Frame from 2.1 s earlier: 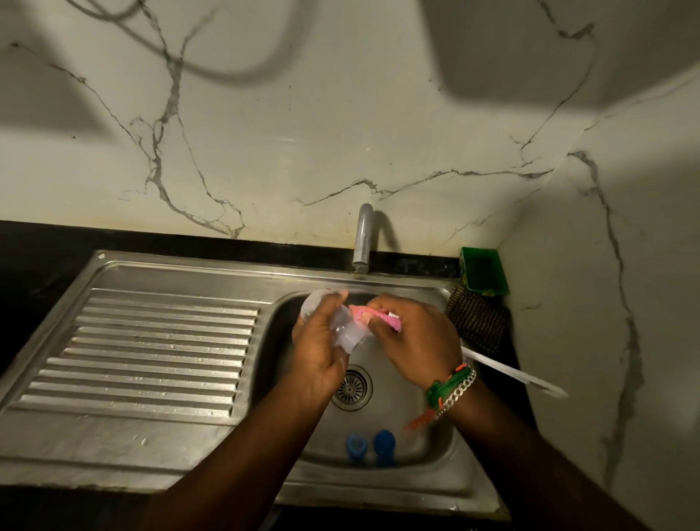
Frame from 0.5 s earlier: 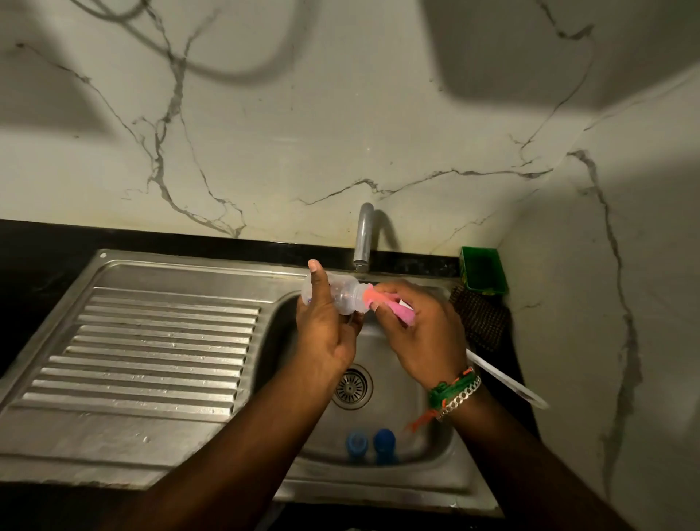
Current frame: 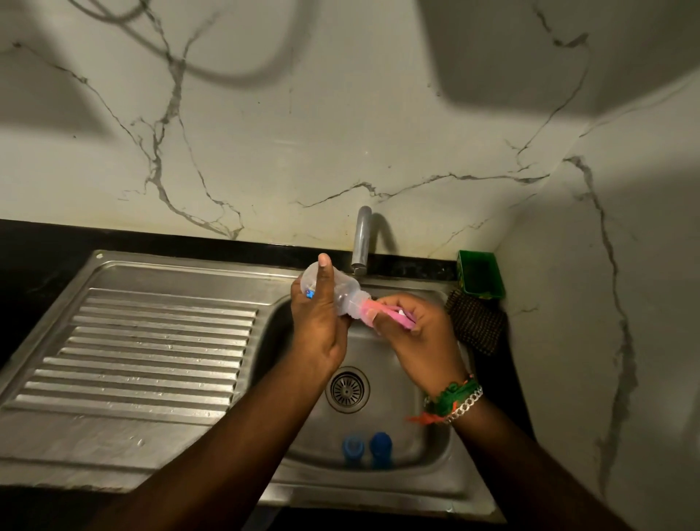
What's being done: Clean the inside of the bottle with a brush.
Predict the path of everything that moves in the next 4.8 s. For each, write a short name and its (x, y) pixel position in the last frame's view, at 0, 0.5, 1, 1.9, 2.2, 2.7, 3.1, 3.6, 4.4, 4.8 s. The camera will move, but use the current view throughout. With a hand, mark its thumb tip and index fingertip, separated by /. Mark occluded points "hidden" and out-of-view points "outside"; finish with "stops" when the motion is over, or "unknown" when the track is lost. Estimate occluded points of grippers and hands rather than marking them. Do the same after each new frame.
clear plastic baby bottle: (337, 290) (354, 294) (359, 294) (363, 293) (362, 285) stops
pink sponge brush with white handle: (390, 315) (392, 298) (388, 305) (392, 303) (394, 288) (398, 293) (387, 304) (388, 292) (394, 287) (385, 307)
left hand: (333, 257)/(328, 270) (359, 268)/(369, 277) (357, 257)/(376, 282) (359, 261)/(381, 280) (354, 247)/(380, 269) (360, 256)/(382, 276) (355, 256)/(377, 271) (364, 258)/(386, 275) (364, 261)/(382, 265) (363, 257)/(380, 266)
right hand: (372, 309)/(371, 303) (388, 292)/(375, 272) (378, 297)/(366, 281) (384, 287)/(378, 266) (370, 278)/(373, 260) (381, 290)/(371, 274) (379, 290)/(367, 278) (382, 292)/(367, 278) (386, 289)/(376, 272) (374, 302)/(364, 286)

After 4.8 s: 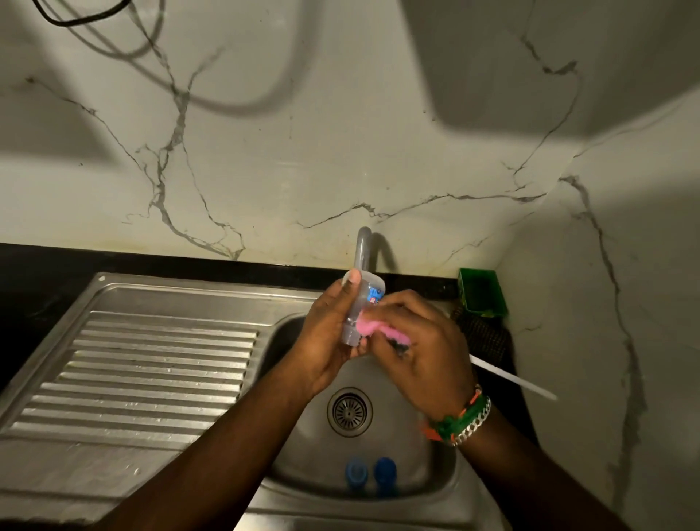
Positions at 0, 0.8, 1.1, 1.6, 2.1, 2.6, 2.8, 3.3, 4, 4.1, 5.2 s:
clear plastic baby bottle: (363, 307) (364, 317) (359, 317) (364, 320) (372, 342) (356, 334) (361, 332) (352, 338) (357, 316) (360, 318) (361, 312)
pink sponge brush with white handle: (385, 331) (403, 302) (405, 307) (410, 303) (407, 307) (400, 307) (398, 298) (398, 311) (391, 322) (399, 310) (410, 301)
left hand: (362, 280)/(379, 288) (347, 286)/(374, 299) (345, 281)/(377, 303) (382, 342)/(380, 307) (378, 331)/(384, 337) (355, 308)/(381, 317) (358, 310)/(382, 319) (352, 310)/(378, 324) (348, 283)/(374, 297) (351, 284)/(374, 298) (382, 336)/(380, 299)
right hand: (374, 325)/(364, 309) (392, 298)/(382, 284) (388, 306)/(378, 294) (390, 309)/(387, 301) (393, 303)/(385, 303) (381, 304)/(377, 301) (382, 297)/(375, 295) (381, 306)/(372, 303) (375, 317)/(367, 303) (382, 310)/(377, 294) (398, 297)/(388, 283)

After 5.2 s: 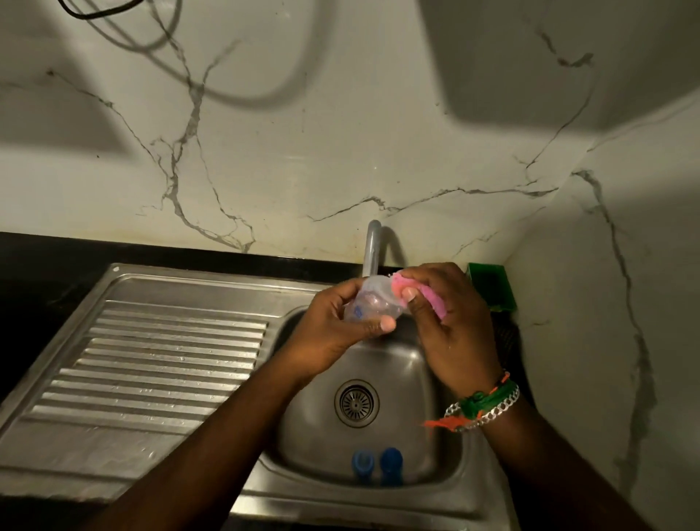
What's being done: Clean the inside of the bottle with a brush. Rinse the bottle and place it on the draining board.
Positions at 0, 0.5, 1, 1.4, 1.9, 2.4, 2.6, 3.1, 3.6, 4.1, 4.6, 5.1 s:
clear plastic baby bottle: (373, 302) (374, 309) (361, 291) (372, 301) (371, 304) (371, 309) (362, 300) (379, 328) (382, 326) (364, 328) (363, 320) (354, 304)
pink sponge brush with white handle: (422, 292) (402, 284) (395, 293) (414, 290) (413, 285) (411, 294) (402, 300) (431, 309) (487, 328) (493, 341) (480, 335) (480, 335)
left hand: (394, 325)/(392, 290) (387, 318)/(388, 292) (342, 263)/(383, 278) (388, 278)/(388, 284) (374, 285)/(377, 280) (365, 279)/(387, 288) (347, 269)/(377, 282) (373, 299)/(405, 322) (373, 306)/(392, 327) (357, 312)/(373, 332) (354, 306)/(373, 325) (346, 290)/(368, 306)
right hand: (410, 288)/(400, 274) (398, 284)/(386, 272) (382, 297)/(376, 282) (397, 291)/(393, 276) (390, 292)/(388, 277) (400, 292)/(398, 279) (390, 304)/(386, 288) (413, 324)/(405, 310) (473, 359)/(467, 350) (486, 397)/(487, 367) (450, 357)/(451, 331) (367, 301)/(364, 264)

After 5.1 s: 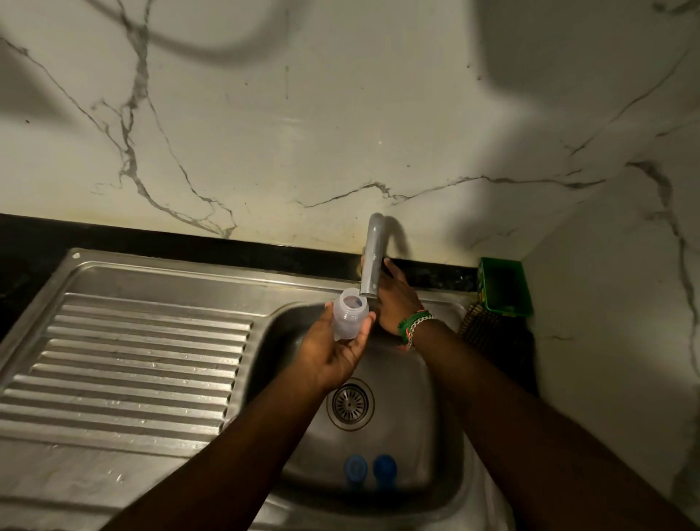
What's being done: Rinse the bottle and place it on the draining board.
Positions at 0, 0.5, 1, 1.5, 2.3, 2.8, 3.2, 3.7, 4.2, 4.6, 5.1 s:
clear plastic baby bottle: (350, 313) (359, 317) (355, 313) (359, 320) (356, 314) (355, 319) (348, 313) (365, 318) (356, 322) (360, 327) (370, 322)
left hand: (340, 299)/(365, 314) (349, 299)/(377, 317) (342, 296)/(367, 312) (345, 306)/(367, 316) (339, 301)/(354, 307) (340, 305)/(348, 307) (359, 315)/(346, 290) (379, 317)/(361, 295) (371, 303)/(357, 294) (356, 306)/(363, 300) (385, 297)/(374, 300)
right hand: (364, 305)/(363, 261) (357, 311)/(360, 257) (354, 304)/(359, 256) (384, 336)/(369, 310) (371, 330)/(364, 301) (365, 314)/(363, 321) (369, 309)/(355, 321) (376, 307)/(355, 314) (361, 310)/(356, 310) (369, 303)/(362, 309) (388, 306)/(381, 311)

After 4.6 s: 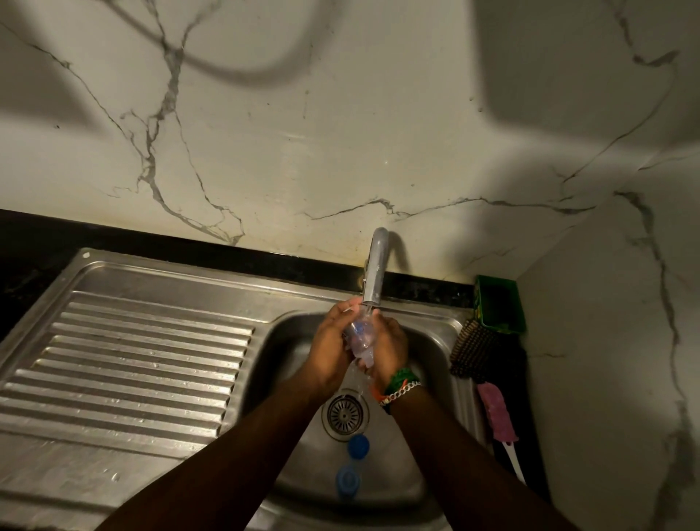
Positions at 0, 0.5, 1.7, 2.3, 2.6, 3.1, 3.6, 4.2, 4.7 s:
clear plastic baby bottle: (361, 335) (370, 331) (355, 321) (355, 318) (358, 316) (373, 326) (373, 327) (360, 321) (360, 319)
left hand: (358, 314)/(365, 310) (386, 308)/(374, 310) (339, 302)/(355, 317) (335, 297)/(349, 309) (337, 295)/(351, 307) (388, 341)/(372, 310) (374, 329)/(362, 306) (336, 304)/(356, 316) (342, 309)/(368, 318)
right hand: (370, 313)/(363, 318) (388, 316)/(382, 321) (371, 342)/(364, 319) (367, 342)/(366, 310) (368, 341)/(366, 312) (380, 330)/(366, 330) (384, 325)/(366, 329) (363, 348)/(361, 319) (357, 327)/(359, 314)

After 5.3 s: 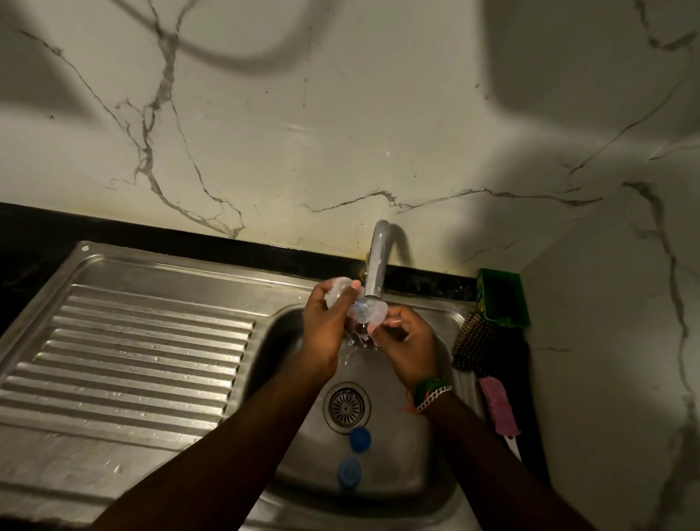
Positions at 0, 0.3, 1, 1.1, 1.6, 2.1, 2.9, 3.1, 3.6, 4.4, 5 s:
clear plastic baby bottle: (357, 303) (363, 317) (367, 322) (365, 322) (363, 321) (368, 329) (356, 324) (348, 326) (352, 324) (365, 356) (85, 343)
left hand: (354, 287)/(345, 282) (363, 326)/(350, 295) (373, 338)/(366, 307) (366, 335)/(360, 304) (359, 320)/(355, 300) (361, 332)/(356, 308) (336, 313)/(356, 320) (330, 314)/(347, 325) (334, 311)/(345, 316) (271, 380)/(255, 355) (98, 433)/(73, 397)
right hand: (370, 324)/(375, 312) (384, 310)/(373, 321) (376, 304)/(369, 321) (371, 311)/(365, 321) (378, 312)/(367, 319) (374, 317)/(367, 325) (385, 339)/(371, 309) (402, 308)/(386, 292) (374, 287)/(367, 279) (358, 381)/(379, 355) (84, 369)/(78, 320)

